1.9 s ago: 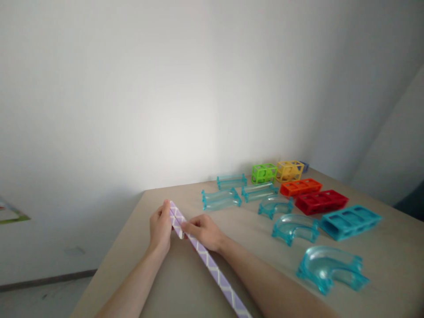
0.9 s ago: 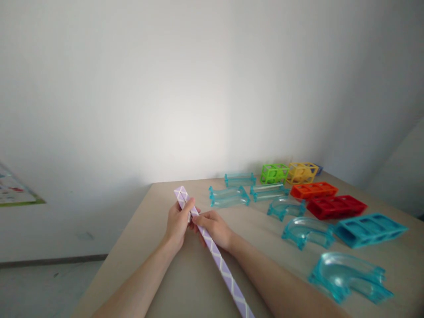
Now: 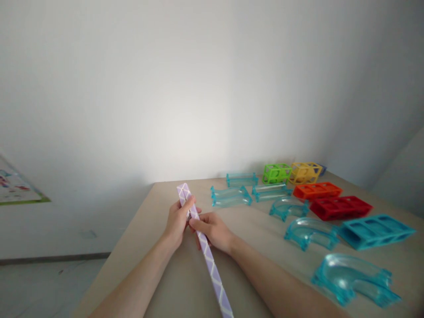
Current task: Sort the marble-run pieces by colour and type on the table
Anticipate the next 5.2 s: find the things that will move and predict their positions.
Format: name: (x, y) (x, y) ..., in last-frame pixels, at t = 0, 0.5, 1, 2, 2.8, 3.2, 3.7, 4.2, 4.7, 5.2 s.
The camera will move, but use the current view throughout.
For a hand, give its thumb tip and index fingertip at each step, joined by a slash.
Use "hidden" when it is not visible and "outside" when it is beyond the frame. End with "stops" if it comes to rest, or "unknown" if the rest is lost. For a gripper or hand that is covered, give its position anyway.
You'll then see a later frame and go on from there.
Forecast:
purple and white snake twist puzzle: (203, 242) (206, 241) (206, 240) (216, 239) (208, 241) (204, 246) (207, 239) (207, 241) (207, 233) (209, 230)
left hand: (194, 197)/(194, 203) (198, 201)/(197, 207) (200, 203)/(196, 211) (197, 207)/(198, 209) (194, 199)/(194, 210) (193, 198)/(193, 209) (201, 204)/(198, 215) (202, 206)/(196, 213) (198, 202)/(197, 212) (201, 204)/(195, 216)
right hand: (190, 219)/(193, 233) (193, 212)/(196, 229) (197, 209)/(195, 227) (199, 206)/(195, 226) (194, 212)/(192, 228) (191, 217)/(193, 231) (194, 214)/(197, 229) (196, 219)/(199, 230) (201, 211)/(195, 224) (199, 211)/(198, 224)

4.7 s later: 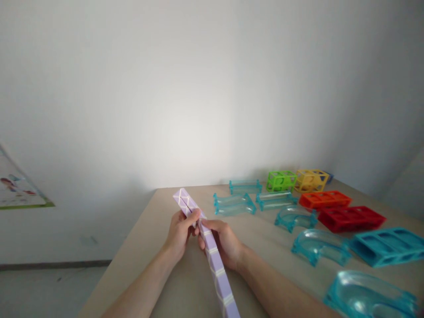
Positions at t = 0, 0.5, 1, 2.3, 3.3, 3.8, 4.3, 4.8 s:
purple and white snake twist puzzle: (209, 243) (211, 240) (209, 242) (200, 251) (214, 208) (211, 211) (213, 214) (213, 214)
left hand: (201, 210)/(199, 220) (203, 212)/(197, 225) (199, 209)/(197, 222) (193, 205)/(199, 227) (193, 202)/(202, 218) (195, 202)/(198, 220) (199, 210)/(201, 218) (197, 209)/(200, 217)
right hand: (204, 220)/(197, 233) (201, 219)/(200, 233) (204, 229)/(196, 236) (191, 239)/(191, 261) (207, 215)/(207, 220) (208, 213)/(209, 223) (203, 219)/(206, 221) (204, 219)/(206, 218)

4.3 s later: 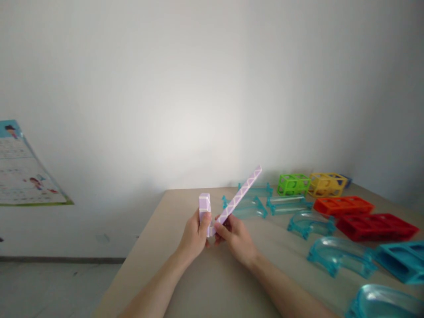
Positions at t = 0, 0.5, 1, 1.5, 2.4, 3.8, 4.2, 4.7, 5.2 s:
purple and white snake twist puzzle: (223, 217) (223, 217) (224, 216) (229, 213) (230, 211) (224, 208) stops
left hand: (209, 213)/(210, 220) (208, 212)/(209, 219) (207, 212)/(209, 220) (224, 228)/(218, 216) (222, 230)/(218, 219) (216, 224)/(219, 225) (218, 226)/(221, 224) (222, 227)/(218, 222) (222, 231)/(221, 225)
right hand: (214, 221)/(216, 223) (214, 222)/(216, 220) (214, 223)/(216, 220) (221, 214)/(222, 211) (221, 215)/(223, 213) (223, 220)/(216, 218) (220, 219)/(218, 220) (219, 220)/(218, 220) (222, 216)/(221, 223)

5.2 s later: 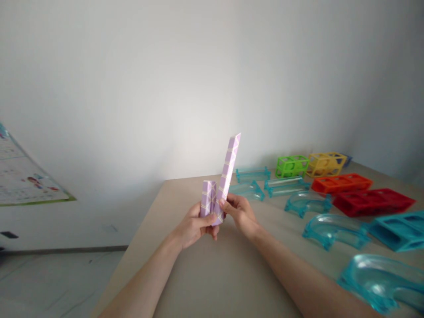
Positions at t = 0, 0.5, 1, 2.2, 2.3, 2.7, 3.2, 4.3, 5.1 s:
purple and white snake twist puzzle: (221, 193) (225, 192) (226, 198) (227, 196) (227, 196) (228, 196) (229, 196) (217, 193) (215, 213)
left hand: (218, 216)/(218, 210) (220, 216)/(217, 209) (221, 208)/(211, 203) (211, 202)/(213, 207) (214, 205)/(213, 207) (218, 208)/(212, 205) (215, 209)/(209, 201) (213, 216)/(216, 212) (209, 204)/(220, 210)
right hand: (218, 201)/(217, 208) (216, 202)/(219, 204) (215, 202)/(221, 214) (216, 199)/(222, 212) (216, 199)/(222, 212) (217, 198)/(224, 216) (216, 200)/(215, 211) (219, 198)/(222, 212) (223, 192)/(225, 203)

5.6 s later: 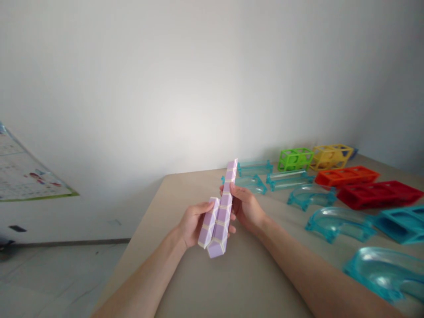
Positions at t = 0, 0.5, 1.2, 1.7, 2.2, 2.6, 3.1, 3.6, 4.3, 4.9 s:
purple and white snake twist puzzle: (221, 216) (218, 217) (216, 214) (217, 211) (216, 213) (220, 204) (218, 207) (211, 205) (217, 199) (216, 203)
left hand: (214, 201)/(229, 207) (224, 209)/(227, 210) (221, 214)/(224, 210) (222, 208)/(222, 205) (220, 205)/(220, 202) (214, 197)/(219, 196) (212, 195)/(220, 195) (207, 192)/(215, 193) (213, 201)/(208, 187) (212, 199)/(211, 189)
right hand: (230, 183)/(222, 191) (225, 188)/(219, 193) (222, 197)/(220, 192) (219, 196)/(221, 191) (216, 196)/(226, 197) (223, 191)/(226, 192) stops

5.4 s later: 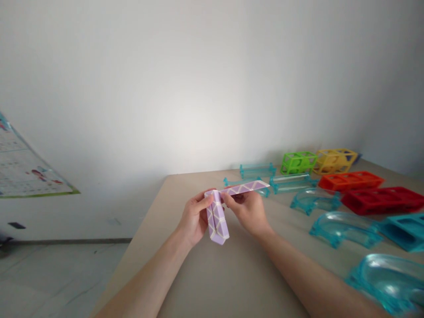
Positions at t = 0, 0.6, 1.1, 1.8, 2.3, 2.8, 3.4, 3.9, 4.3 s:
purple and white snake twist puzzle: (219, 207) (217, 211) (214, 210) (204, 207) (223, 185) (225, 186) (228, 185) stops
left hand: (214, 196)/(216, 192) (211, 195)/(214, 195) (210, 195)/(218, 196) (206, 203)/(214, 197) (221, 205)/(216, 186) (222, 205)/(213, 184) (219, 202)/(214, 188) (215, 197)/(212, 186) (216, 196)/(214, 187)
right hand: (223, 194)/(221, 195) (220, 201)/(218, 196) (219, 202)/(221, 202) (219, 208)/(222, 208) (226, 192)/(228, 194) (221, 199)/(224, 199) (222, 195)/(222, 196) (218, 197)/(222, 193) (223, 192)/(223, 191)

